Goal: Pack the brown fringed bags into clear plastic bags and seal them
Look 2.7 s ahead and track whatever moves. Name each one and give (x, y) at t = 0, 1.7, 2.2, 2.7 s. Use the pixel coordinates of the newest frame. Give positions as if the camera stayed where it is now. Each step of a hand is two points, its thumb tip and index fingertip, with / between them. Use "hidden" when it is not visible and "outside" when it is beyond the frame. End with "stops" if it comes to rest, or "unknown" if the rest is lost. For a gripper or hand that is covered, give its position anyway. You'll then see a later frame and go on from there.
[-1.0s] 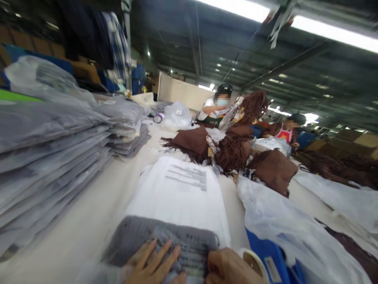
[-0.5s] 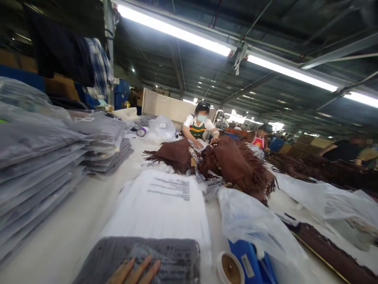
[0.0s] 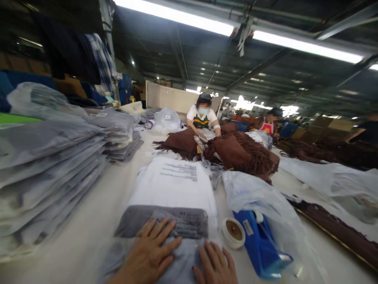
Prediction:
brown bag packed in clear plastic: (162, 245) hidden hidden (153, 254)
strip of clear tape: hidden (285, 261) (285, 279) hidden

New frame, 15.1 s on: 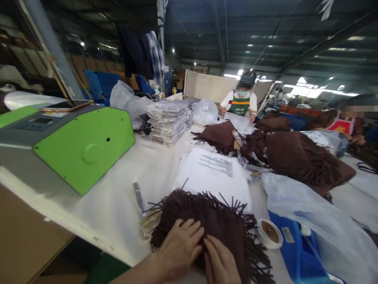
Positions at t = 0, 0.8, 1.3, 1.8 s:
brown fringed bag: (204, 237) (202, 232) (214, 203) (211, 197)
left hand: (200, 252)/(206, 232) (182, 261)/(197, 231) (164, 177)/(169, 185) (159, 192)/(179, 187)
right hand: (203, 252)/(201, 237) (217, 254)/(212, 238) unknown

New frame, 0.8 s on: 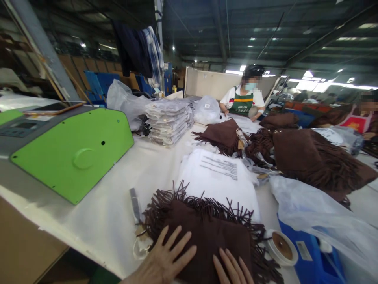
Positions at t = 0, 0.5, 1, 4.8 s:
brown fringed bag: (204, 241) (217, 217) (214, 209) (177, 238)
left hand: (182, 272)/(198, 240) (158, 184)/(163, 194) (153, 202)/(176, 195) (139, 256)/(138, 254)

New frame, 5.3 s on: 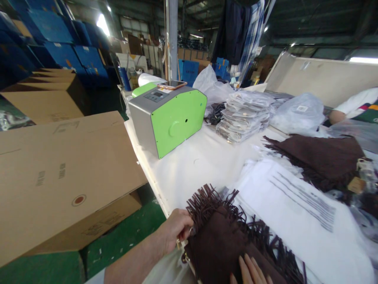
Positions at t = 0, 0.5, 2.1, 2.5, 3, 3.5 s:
brown fringed bag: (230, 246) (230, 243) (262, 271) (261, 270) (261, 278) outside
narrow plastic strap wrapper: (223, 193) (223, 193) (223, 193) (226, 203) (186, 198) (168, 191)
left hand: (190, 227)/(190, 225) (193, 222)/(197, 222) outside/(266, 257) (209, 222)/(214, 219) (185, 192)/(184, 181) (211, 209)/(206, 214)

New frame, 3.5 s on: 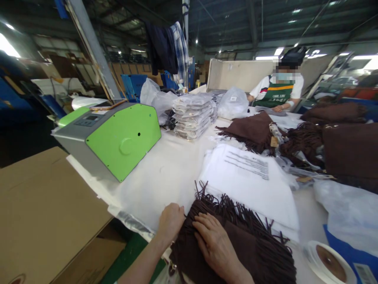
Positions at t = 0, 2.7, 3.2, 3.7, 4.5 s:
brown fringed bag: (233, 248) (235, 245) (227, 221) stops
clear plastic bag with printed text: (248, 181) (248, 181) (243, 181) (240, 184) (243, 183)
left hand: (182, 207)/(180, 215) (214, 263)/(227, 268) (218, 185)/(220, 181) (227, 195)/(224, 183) (218, 175)/(221, 179)
right hand: (199, 233)/(190, 225) outside/(238, 271) (252, 200)/(249, 195) (254, 194)/(250, 195) (278, 204)/(267, 197)

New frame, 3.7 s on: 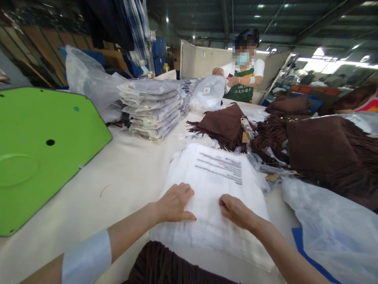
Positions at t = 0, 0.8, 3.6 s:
left hand: (194, 218)/(191, 200) (182, 191)/(187, 195) unknown
right hand: (226, 207)/(221, 209) (251, 219)/(239, 210) unknown

